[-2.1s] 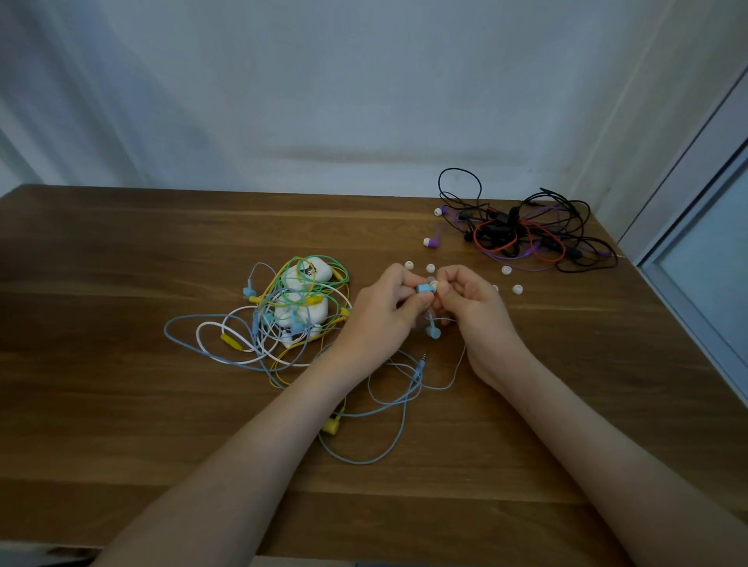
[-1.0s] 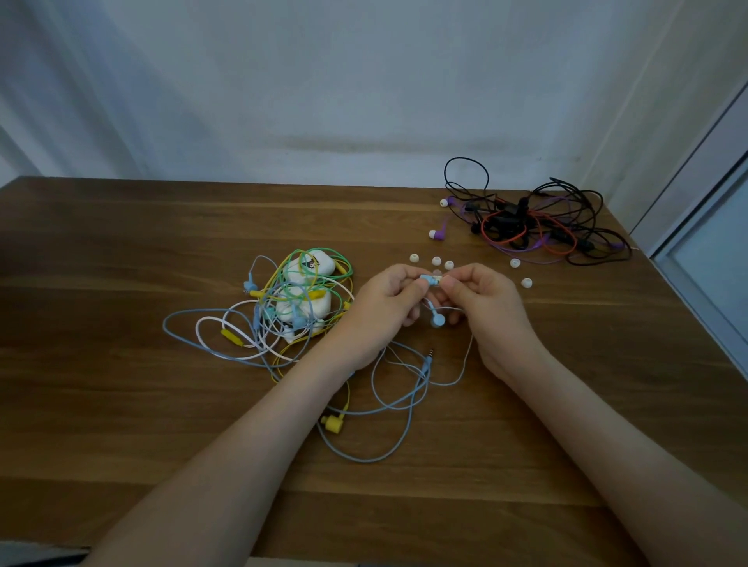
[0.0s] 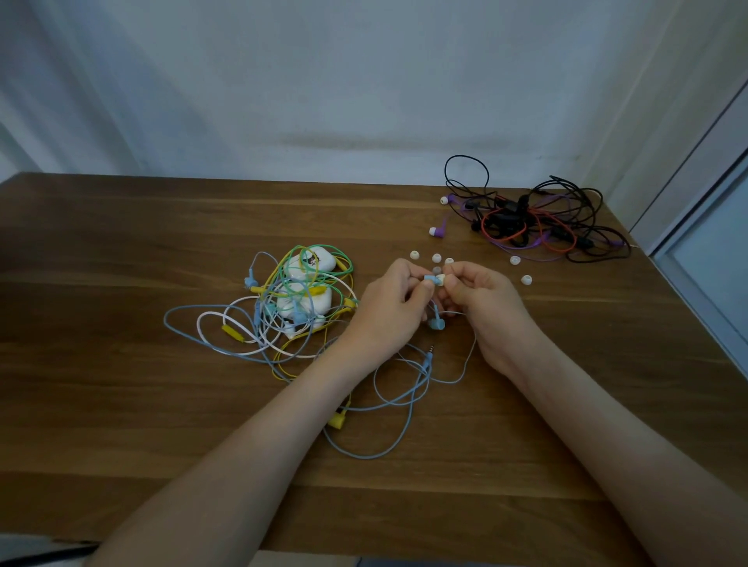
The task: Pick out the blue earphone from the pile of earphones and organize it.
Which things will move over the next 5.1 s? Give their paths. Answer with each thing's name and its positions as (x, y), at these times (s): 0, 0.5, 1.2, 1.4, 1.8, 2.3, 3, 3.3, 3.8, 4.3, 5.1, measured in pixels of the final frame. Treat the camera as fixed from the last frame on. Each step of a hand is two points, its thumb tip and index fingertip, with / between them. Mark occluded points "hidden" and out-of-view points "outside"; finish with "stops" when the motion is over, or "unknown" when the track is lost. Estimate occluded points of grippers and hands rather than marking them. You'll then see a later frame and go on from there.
white silicone ear tip: hidden hidden hidden hidden hidden (465, 273) (465, 273) (465, 273) (464, 264) (442, 269) (441, 275)
left hand: (430, 276)/(432, 276) (430, 277)/(428, 276) (423, 273)/(425, 272) (423, 272)/(426, 271) (428, 268)/(431, 275) (415, 256)/(411, 276) (429, 269)/(436, 277) (432, 277)/(432, 282) (432, 278)/(441, 274) (424, 268)/(431, 268) (429, 270)/(435, 271)
right hand: (443, 279)/(426, 275) (442, 276)/(435, 277) (441, 270)/(433, 269) (439, 268)/(432, 268) (437, 269)/(427, 266) (409, 324)/(414, 322) (429, 284)/(434, 261) (462, 260)/(460, 229) (464, 257)/(455, 257) (444, 272)/(435, 262) (441, 272)/(421, 276)

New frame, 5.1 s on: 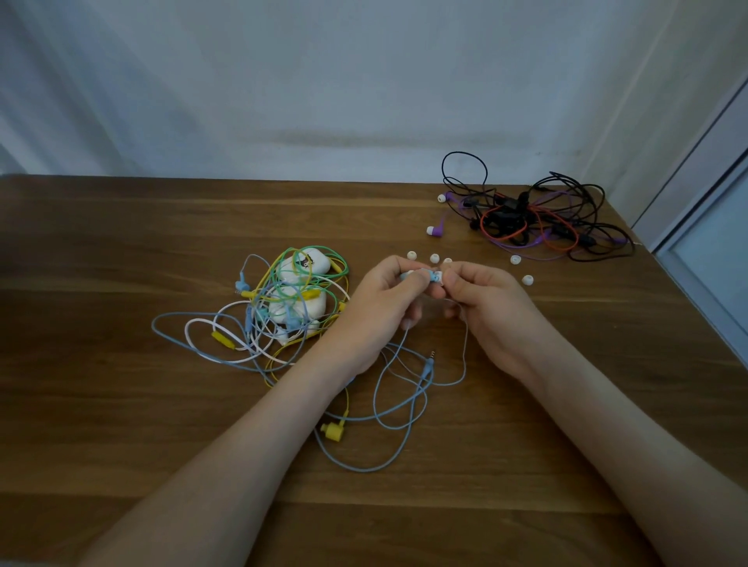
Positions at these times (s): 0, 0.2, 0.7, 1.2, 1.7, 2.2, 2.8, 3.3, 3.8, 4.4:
light blue wired earphone: (422, 360) (422, 360) (424, 362) (421, 359) (430, 348) (530, 302) (657, 282) (706, 123) outside (550, 152)
white silicone ear tip: (439, 277) (439, 279) (437, 277) (431, 267) (415, 198) (409, 245) (608, 310) outside outside hidden
left hand: (427, 272)/(433, 273) (426, 273)/(433, 275) (428, 273)/(436, 274) (420, 260)/(428, 264) (395, 187)/(413, 203) (403, 221)/(405, 240) (602, 286)/(650, 308) (720, 111)/(695, 158) outside (515, 139)/(520, 169)
right hand: (440, 274)/(418, 278) (438, 276)/(418, 283) (439, 274)/(422, 287) (450, 268)/(442, 270) (404, 310)/(390, 291) (534, 236)/(525, 269) (676, 123)/(649, 174) (735, 96)/(712, 128) outside/(626, 181) (572, 157)/(568, 169)

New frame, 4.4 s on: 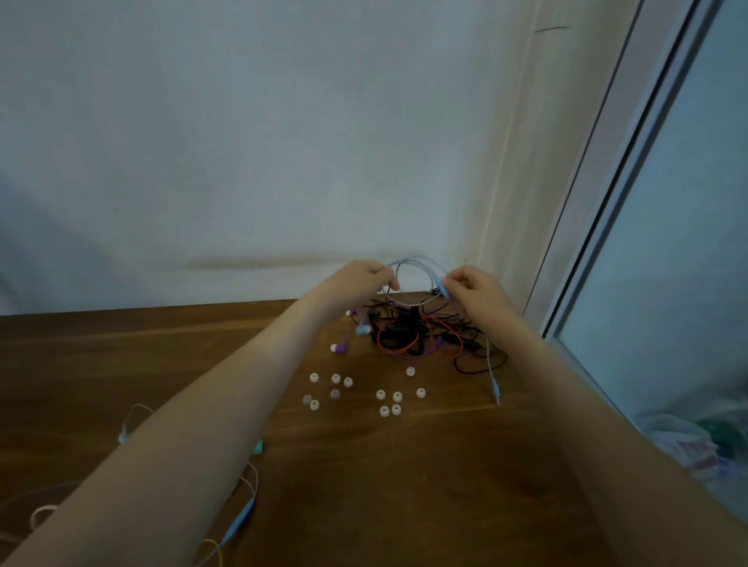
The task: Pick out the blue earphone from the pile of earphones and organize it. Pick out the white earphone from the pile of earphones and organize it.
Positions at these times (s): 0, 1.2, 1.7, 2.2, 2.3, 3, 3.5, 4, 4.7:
light blue wired earphone: (418, 281) (356, 347) stops
white earphone with yellow remote: (44, 514) (44, 514) outside outside outside outside outside outside outside
tangle of green, yellow and blue earphones with white cases: (243, 491) (243, 491) (243, 491) (101, 505) (108, 501) (170, 463) stops
left hand: (391, 270)/(399, 293) (259, 400)/(288, 376) (178, 407)/(169, 418) (66, 251)/(62, 269) (23, 222)/(6, 233) (47, 283)/(44, 338) (15, 306)/(31, 300) outside outside
right hand: (442, 279)/(441, 287) (408, 383)/(401, 381) (190, 417)/(197, 355) (68, 355)/(55, 354) (85, 348)/(72, 367) (140, 378)/(137, 386) (184, 346)/(185, 380) (96, 346)/(108, 365) (70, 334)/(80, 367)

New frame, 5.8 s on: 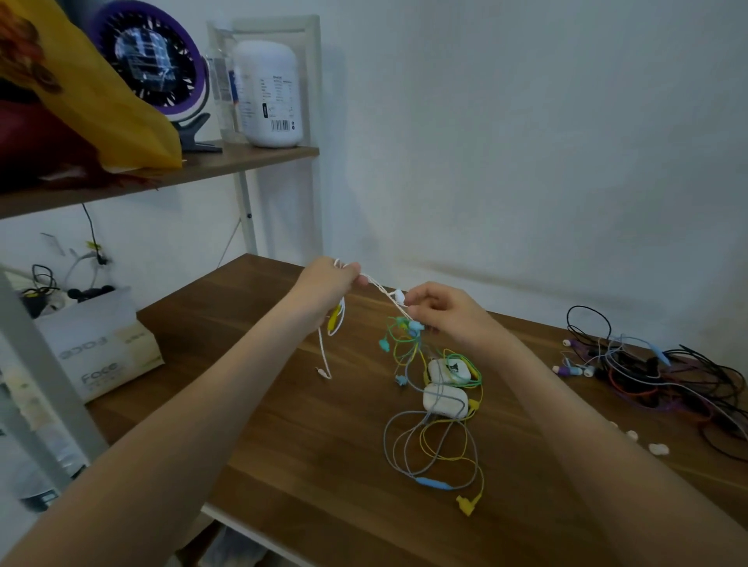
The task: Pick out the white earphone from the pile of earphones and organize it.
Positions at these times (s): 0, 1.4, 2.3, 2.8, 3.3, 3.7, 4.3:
white earphone with yellow remote: (348, 298) (361, 290) (389, 298) (565, 385) (662, 532) (628, 520) (571, 505)
left hand: (355, 264)/(366, 283) (385, 235)/(382, 264) (414, 236)/(421, 267) (629, 329)/(615, 344) (672, 386)/(645, 437) (678, 446)/(685, 455) (571, 434)/(538, 450)
right hand: (409, 308)/(402, 306) (383, 276)/(383, 276) (455, 299)/(424, 272) (654, 371)/(646, 369) (744, 442)/(728, 418) (691, 446)/(676, 422) (664, 486)/(649, 471)

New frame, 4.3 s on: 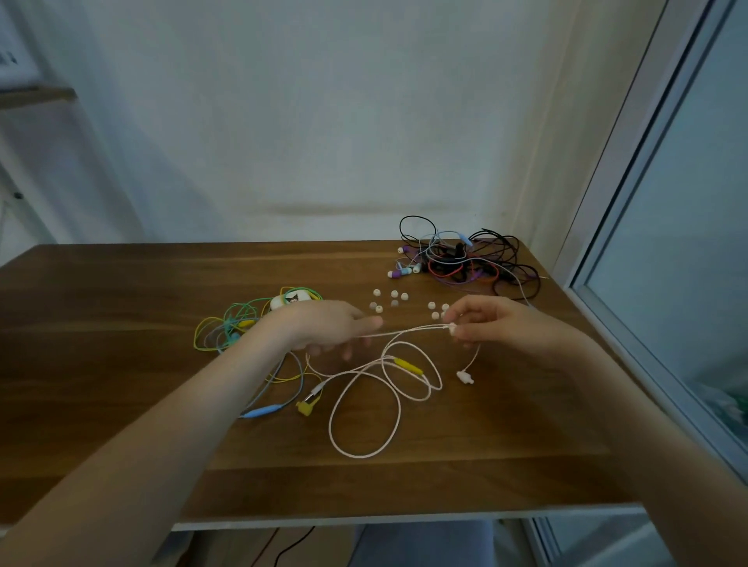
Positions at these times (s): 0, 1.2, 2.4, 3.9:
white earphone with yellow remote: (394, 374) (384, 389) stops
left hand: (384, 318)/(368, 343) (439, 310)/(447, 306) (418, 314)/(424, 309) (414, 312)/(421, 309)
right hand: (452, 333)/(443, 327) (441, 305)/(433, 305) (427, 309)/(423, 300) (428, 308)/(417, 311)

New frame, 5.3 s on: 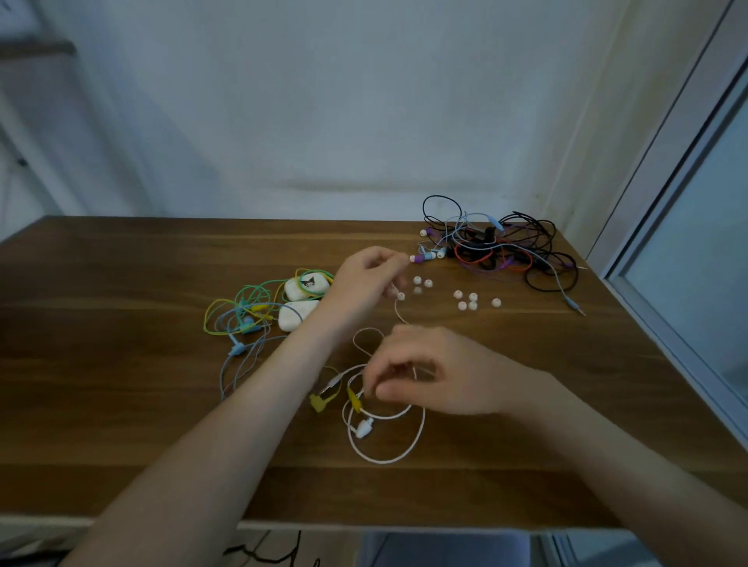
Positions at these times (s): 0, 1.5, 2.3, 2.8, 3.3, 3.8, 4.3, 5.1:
white earphone with yellow remote: (380, 403) (414, 377) (417, 381) (418, 384) (420, 386) (418, 382) (409, 367) (413, 397)
white silicone ear tip: (496, 303) (496, 296) (451, 309) (453, 312) (454, 310) (451, 310) (430, 270) (465, 316)
left hand: (405, 257)/(411, 262) (445, 305)/(451, 321) (442, 308)/(447, 315) (445, 310)/(446, 319) (449, 311)/(446, 320) (444, 312)/(446, 317) (424, 272)/(428, 281) (456, 302)/(455, 312)
right hand: (372, 383)/(362, 388) (494, 293)/(489, 292) (454, 316)/(444, 308) (454, 318)/(438, 313) (454, 318)/(446, 315) (453, 316)/(451, 306) (407, 387)/(405, 312) (405, 396)/(412, 381)

